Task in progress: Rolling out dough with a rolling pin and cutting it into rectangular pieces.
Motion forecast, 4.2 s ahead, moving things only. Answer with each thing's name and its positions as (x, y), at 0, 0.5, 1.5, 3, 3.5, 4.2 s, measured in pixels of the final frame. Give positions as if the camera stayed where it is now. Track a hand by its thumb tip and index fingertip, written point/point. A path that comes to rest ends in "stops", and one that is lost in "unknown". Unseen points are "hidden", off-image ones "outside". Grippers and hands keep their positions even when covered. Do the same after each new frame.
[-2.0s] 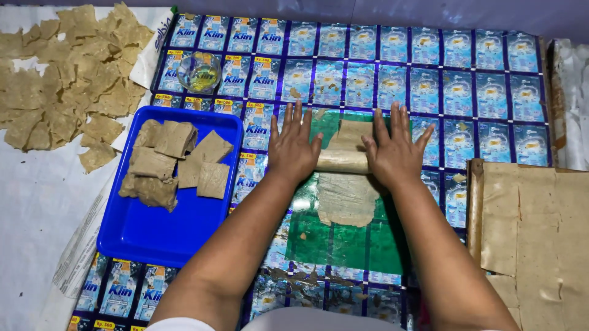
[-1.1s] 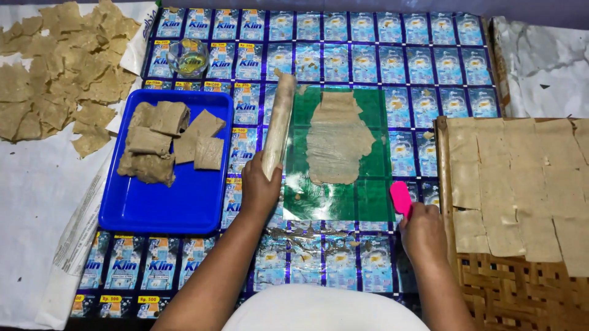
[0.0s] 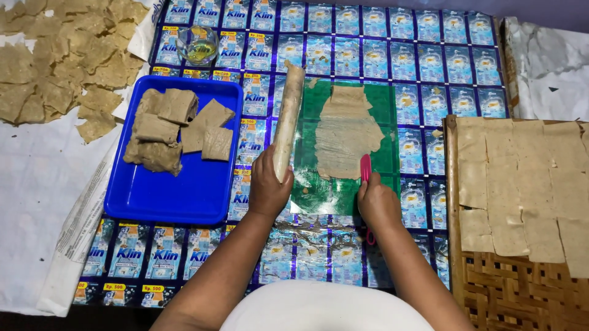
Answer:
pink plastic spatula: (366, 179) (364, 152) (341, 194) (385, 126) (402, 124) (357, 122)
right hand: (364, 184)/(371, 187) (362, 158)/(369, 160) (338, 202)/(344, 203) (392, 137)/(388, 128) (409, 128)/(409, 130) (360, 127)/(360, 125)

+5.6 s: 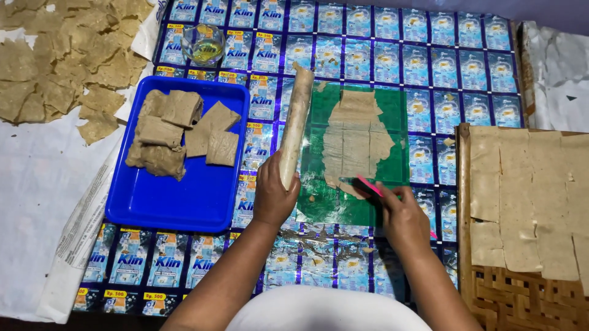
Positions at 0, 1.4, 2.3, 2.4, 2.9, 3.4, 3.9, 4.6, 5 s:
pink plastic spatula: (379, 193) (398, 143) (372, 159) (392, 166) (411, 178) (418, 189) stops
rectangular cut piece of dough: (356, 154) (356, 154) (337, 149) (341, 155) (343, 165) (418, 214) (498, 298) (482, 293) (481, 293)
left hand: (295, 175)/(281, 152) (297, 173)/(283, 150) (317, 130)/(339, 140) (316, 133)/(337, 142) (348, 139)/(350, 153) (443, 203)/(431, 220) (551, 309)/(521, 311) (518, 297)/(524, 290) (535, 297)/(532, 280)
right hand: (386, 207)/(377, 188) (398, 141)/(403, 145) (383, 173)/(382, 156) (393, 179)/(402, 158) (401, 194)/(417, 180) (474, 241)/(455, 227) outside outside outside

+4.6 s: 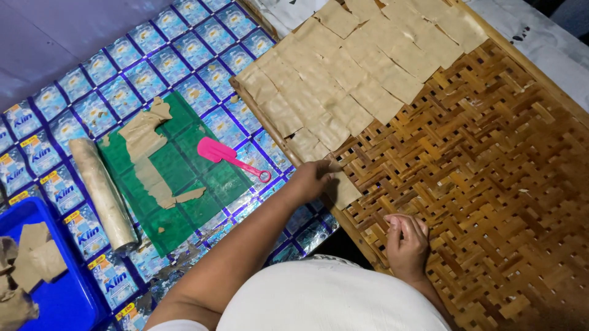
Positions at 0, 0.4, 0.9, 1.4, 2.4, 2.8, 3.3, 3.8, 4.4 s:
pink plastic spatula: (229, 158) (229, 158) (229, 158) (229, 158) (189, 225) (144, 166) (184, 131) (146, 143) (156, 124)
flattened sheet of dough: (143, 141) (143, 141) (143, 141) (143, 141) (143, 141) (138, 145) (134, 142) (121, 149) (114, 149)
rectangular cut piece of dough: (343, 188) (342, 188) (335, 179) stops
left hand: (330, 179)/(336, 169) (332, 172)/(330, 160) (264, 175)/(261, 159) (188, 238)/(181, 224) (122, 255)/(111, 240) (119, 252)/(111, 237) (124, 253)/(108, 238) (126, 251)/(111, 235) (110, 167)/(93, 155)
right hand: (393, 221)/(389, 219) (392, 224)/(389, 221) (374, 219)/(370, 214) (258, 218)/(255, 214) (196, 222)/(187, 220) (150, 168)/(145, 164) (185, 139)/(186, 145) (163, 162)/(152, 142) (162, 125)/(160, 126)

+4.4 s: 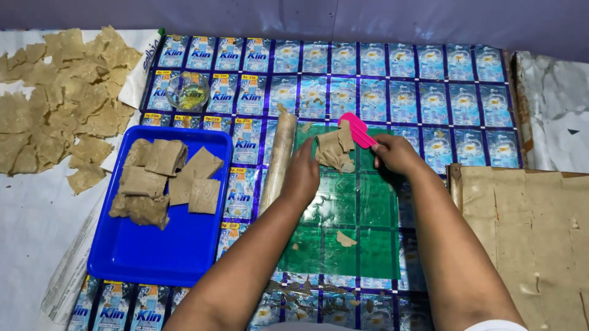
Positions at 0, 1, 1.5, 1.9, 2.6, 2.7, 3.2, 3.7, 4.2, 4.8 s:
wooden rolling pin: (277, 168) (277, 168) (306, 179) (339, 171) (334, 179) (335, 174) (336, 192) (335, 171) (333, 194) (335, 185)
pink plastic spatula: (366, 140) (356, 245) (345, 276) stops
flattened sheet of dough: (334, 149) (347, 173) (338, 186) stops
left hand: (316, 160)/(312, 139) (340, 194)/(343, 166) (285, 213)/(285, 184) (324, 182)/(321, 164) (311, 158)/(308, 139) (310, 149)/(309, 129) (316, 180)/(310, 157) (311, 139)/(306, 116) (314, 185)/(308, 162) (312, 166)/(308, 147)
right hand: (375, 148)/(369, 145) (374, 276)/(362, 246) (382, 231)/(381, 220) (363, 153)/(373, 160) (369, 165)/(373, 143) (367, 157)/(372, 133) (365, 188)/(380, 166) (364, 142)/(374, 120) (360, 190)/(376, 168) (358, 167)/(372, 149)

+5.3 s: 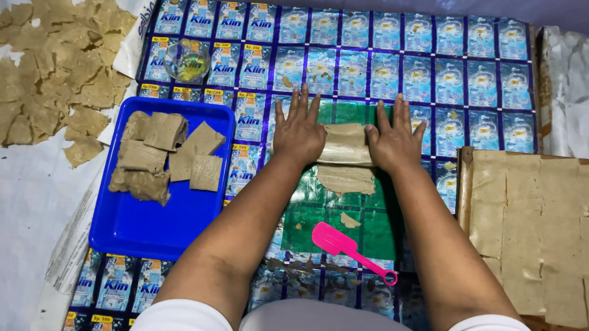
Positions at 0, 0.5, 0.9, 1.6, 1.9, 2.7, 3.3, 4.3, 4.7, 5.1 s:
wooden rolling pin: (344, 154) (339, 181) (342, 182) (337, 191) (332, 195) (331, 185) (341, 147) (339, 153) (341, 147) (344, 166)
left hand: (320, 123)/(317, 97) (320, 176)/(316, 152) (326, 178)/(319, 152) (322, 206)/(314, 175) (320, 216)/(312, 182) (317, 198)/(315, 169) (325, 119)/(313, 98) (325, 136)/(316, 111) (325, 124)/(314, 99) (320, 160)/(317, 144)
right hand: (370, 123)/(381, 103) (366, 180)/(380, 155) (368, 184)/(388, 155) (366, 206)/(388, 178) (360, 218)/(384, 188) (361, 208)/(385, 180) (365, 116)/(378, 96) (362, 141)/(384, 117) (362, 127)/(378, 101) (370, 166)/(383, 145)

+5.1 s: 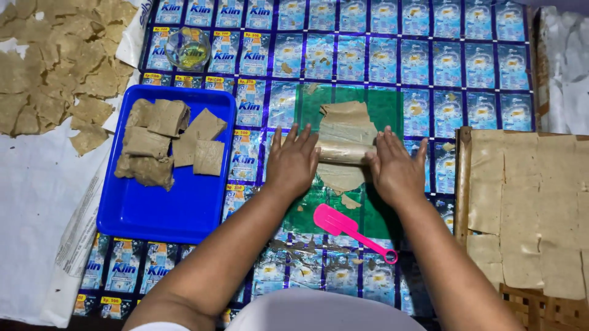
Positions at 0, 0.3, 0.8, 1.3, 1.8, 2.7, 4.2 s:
wooden rolling pin: (342, 153) (340, 160) (337, 187) (339, 212) (285, 174) stops
pink plastic spatula: (350, 231) (350, 231) (350, 231) (350, 231) (367, 239) (371, 195) (341, 220)
left hand: (319, 147)/(315, 132) (317, 129)/(307, 106) (316, 180)/(313, 154) (309, 231)/(302, 208) (289, 218)/(273, 196) stops
right hand: (369, 151)/(380, 131) (367, 125)/(375, 107) (365, 182)/(376, 154) (356, 253)/(366, 233) (368, 265)/(374, 259) (367, 211)/(375, 207) (336, 238)/(344, 234)

